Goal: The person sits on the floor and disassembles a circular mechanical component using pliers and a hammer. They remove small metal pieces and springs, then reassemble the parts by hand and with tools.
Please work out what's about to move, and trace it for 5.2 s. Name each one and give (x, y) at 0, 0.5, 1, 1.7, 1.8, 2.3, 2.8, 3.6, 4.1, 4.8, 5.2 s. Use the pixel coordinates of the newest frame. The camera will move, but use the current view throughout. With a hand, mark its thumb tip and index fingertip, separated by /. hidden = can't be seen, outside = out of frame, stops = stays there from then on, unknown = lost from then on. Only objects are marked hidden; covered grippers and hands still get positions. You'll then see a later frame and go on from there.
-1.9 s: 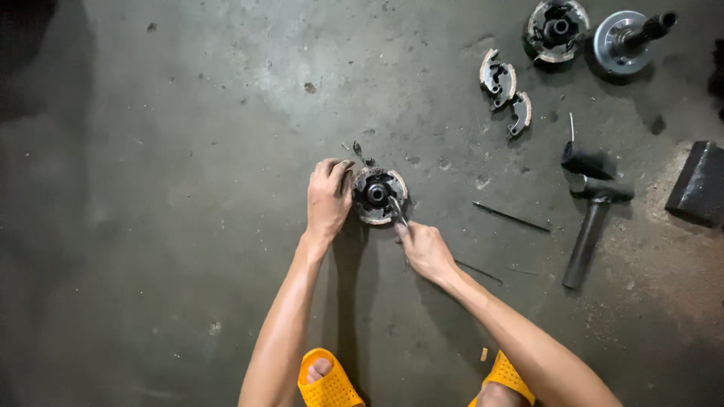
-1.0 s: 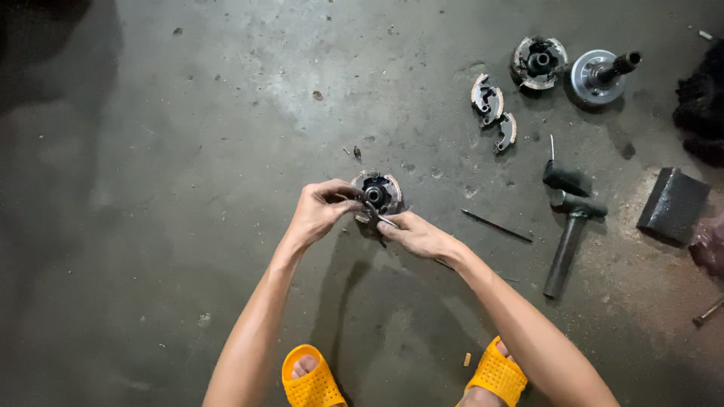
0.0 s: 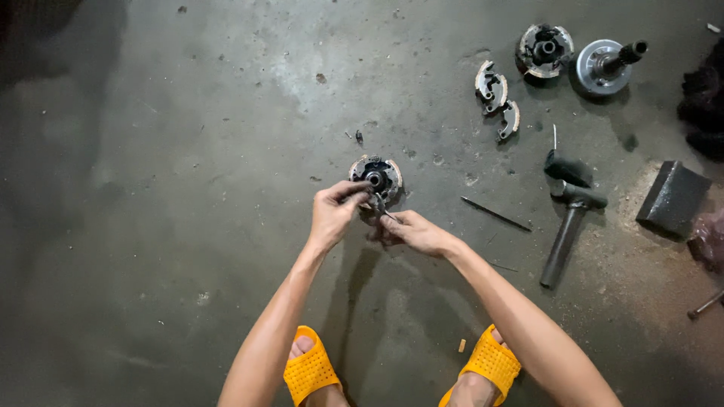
round clutch assembly with shoes: (376, 181) (376, 181) (384, 168) (384, 166) (384, 167) (385, 173) (385, 173) (385, 173) (385, 173) (385, 173) (381, 156)
dark metal pliers: (385, 210) (413, 173) (428, 189) (416, 193) (415, 191) (459, 182) (403, 189) (391, 208) (392, 211) (417, 179) (420, 189)
small dark spring: (371, 193) (347, 217) (385, 188) hidden hidden hidden hidden hidden hidden hidden hidden
small dark spring: (359, 137) (359, 137) (359, 137) (359, 137) (359, 137) (359, 137) (359, 152) (373, 194) (377, 199) (353, 208) (380, 175)
left hand: (368, 200)/(370, 186) (354, 222)/(351, 217) (388, 187)/(385, 186) (391, 189)/(389, 186) (390, 189)/(388, 187) (356, 170)/(355, 157) (357, 152)/(353, 143) (378, 208)/(382, 198) (382, 206)/(382, 194) (363, 209)/(359, 202) (381, 177)/(381, 175)
right hand: (378, 214)/(380, 237) (403, 182)/(403, 195) (423, 198)/(413, 206) (413, 199)/(405, 208) (414, 200)/(407, 207) (438, 175)/(434, 175) (404, 202)/(403, 217) (388, 218)/(398, 238) (380, 226)/(392, 241) (412, 193)/(405, 201) (414, 197)/(403, 209)

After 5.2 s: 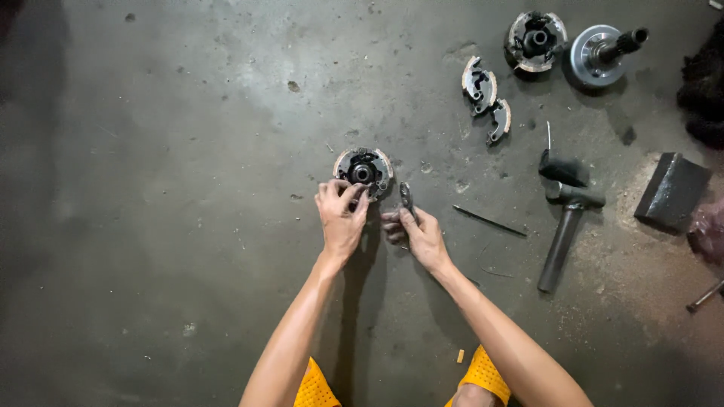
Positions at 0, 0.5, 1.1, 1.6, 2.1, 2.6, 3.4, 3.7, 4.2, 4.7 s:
round clutch assembly with shoes: (363, 174) (363, 175) (363, 183) (389, 208) (397, 207) (397, 206) (403, 215) (414, 219) (410, 220) (412, 212)
dark metal pliers: (407, 201) (396, 200) (424, 153) (443, 124) stops
thin metal hook rod: (404, 248) (404, 248) (404, 248) (446, 217) (406, 193) (395, 216) hidden hidden hidden hidden
left hand: (366, 191)/(366, 189) (371, 191)/(370, 189) (372, 201)/(357, 171) (393, 238)/(379, 182) (360, 220)/(353, 201) (384, 214)/(372, 195) (394, 218)/(381, 209) (402, 216)/(389, 209) (393, 210)/(389, 205) (391, 210)/(385, 208)
right hand: (402, 209)/(391, 222) (393, 209)/(385, 222) (425, 181)/(443, 153) (459, 236)/(458, 225) (416, 197)/(425, 199) (407, 227)/(404, 217) (406, 214)/(408, 214) (379, 183)/(382, 184) (387, 197)/(391, 195) (413, 167)/(418, 169)

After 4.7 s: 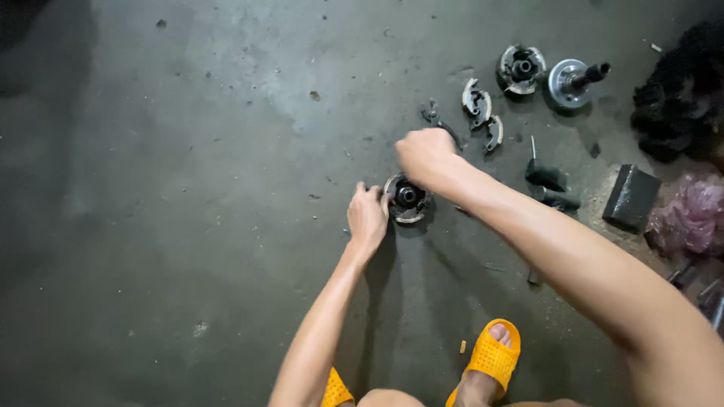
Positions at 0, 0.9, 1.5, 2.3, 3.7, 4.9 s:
round clutch assembly with shoes: (407, 199) (407, 189) (407, 183) (406, 198) (411, 167) (420, 172)
thin metal hook rod: hidden (412, 187) (405, 187) hidden (418, 173) hidden
left hand: (388, 197)/(382, 195) (399, 201)/(376, 176) (393, 190)/(382, 179) (397, 194)/(387, 185) (400, 175)/(390, 157) (400, 165)/(395, 169)
right hand: (410, 155)/(413, 158) (419, 187)/(428, 183) (416, 196)/(408, 196) (388, 166)/(396, 170) (422, 186)/(420, 180) (393, 154)/(396, 148)

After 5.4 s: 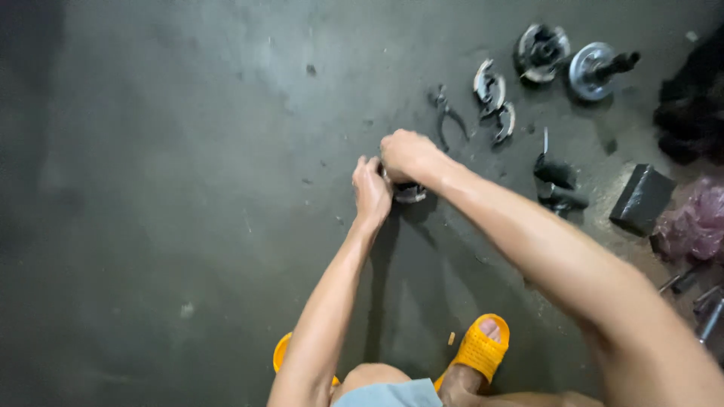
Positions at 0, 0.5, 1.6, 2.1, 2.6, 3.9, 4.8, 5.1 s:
round clutch assembly with shoes: (407, 185) (413, 187) (405, 188) (392, 179) (391, 179) (400, 172) (409, 167) (492, 180)
dark metal pliers: (447, 115) (447, 115) (437, 148) (436, 154) (436, 184) (452, 184) (435, 173) (461, 178)
thin metal hook rod: hidden hidden (453, 212) (476, 193) stops
left hand: (385, 176)/(381, 172) (400, 181)/(385, 178) (395, 209)/(378, 158) (393, 205)/(374, 157) (392, 205)/(372, 157) (393, 197)/(369, 151) (387, 190)/(370, 143) (434, 207)/(438, 145)
right hand: (393, 176)/(395, 164) (401, 157)/(403, 157) (446, 165)/(455, 153) (430, 152)/(431, 147) (426, 178)/(418, 180) (445, 164)/(430, 175) (431, 167)/(445, 167) (436, 194)/(435, 203)

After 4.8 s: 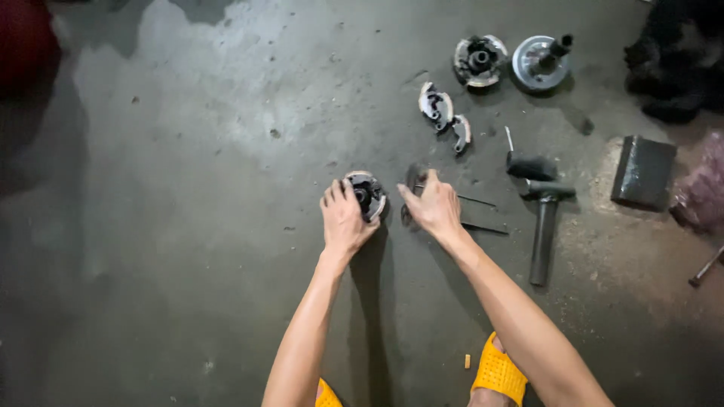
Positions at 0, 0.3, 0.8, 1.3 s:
round clutch assembly with shoes: (362, 198) (418, 194) outside outside
dark metal pliers: (412, 194) (438, 194) stops
left hand: (375, 220)/(346, 181) (409, 229)/(390, 170) (360, 158)/(364, 126) (361, 164)/(367, 131)
right hand: (403, 190)/(422, 187) (410, 215)/(415, 224) outside outside

